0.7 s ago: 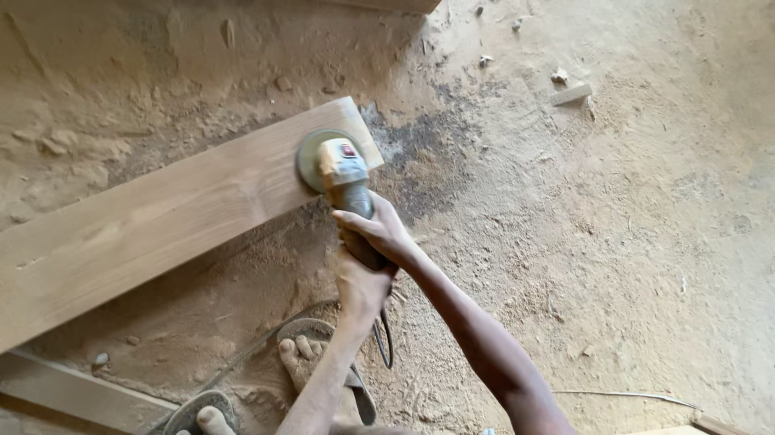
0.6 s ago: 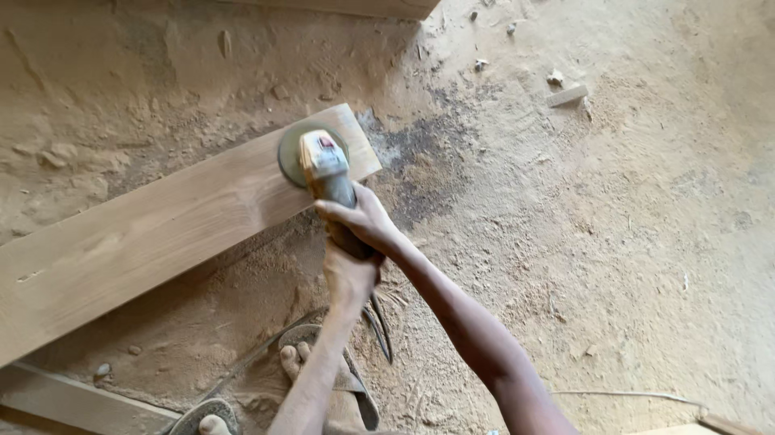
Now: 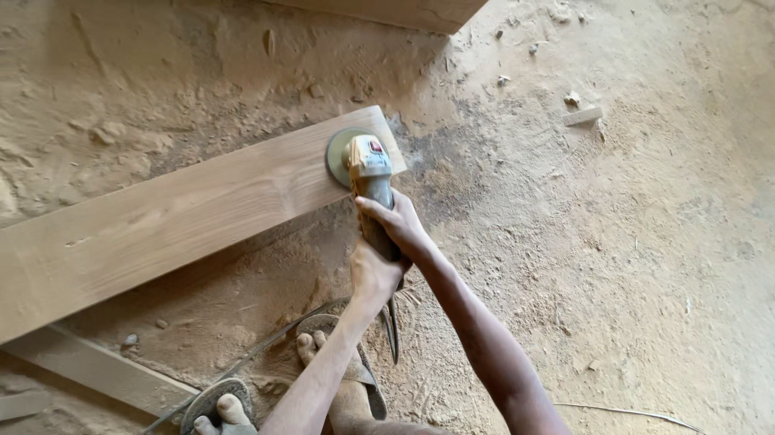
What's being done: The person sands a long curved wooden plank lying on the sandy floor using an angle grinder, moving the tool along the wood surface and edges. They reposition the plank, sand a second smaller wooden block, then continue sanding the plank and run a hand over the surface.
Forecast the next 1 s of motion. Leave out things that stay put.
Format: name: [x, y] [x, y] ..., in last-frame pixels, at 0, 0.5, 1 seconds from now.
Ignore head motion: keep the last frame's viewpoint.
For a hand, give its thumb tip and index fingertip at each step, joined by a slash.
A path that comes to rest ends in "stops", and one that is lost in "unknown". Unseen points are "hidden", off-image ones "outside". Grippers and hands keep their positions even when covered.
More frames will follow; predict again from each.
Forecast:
angle grinder with sanding disc: [371, 186] [274, 219] [219, 268]
left hand: [409, 255]/[372, 239] [326, 264]/[314, 259] [295, 305]/[275, 298]
right hand: [361, 202]/[366, 200] [267, 258]/[283, 221] [333, 151]/[366, 111]

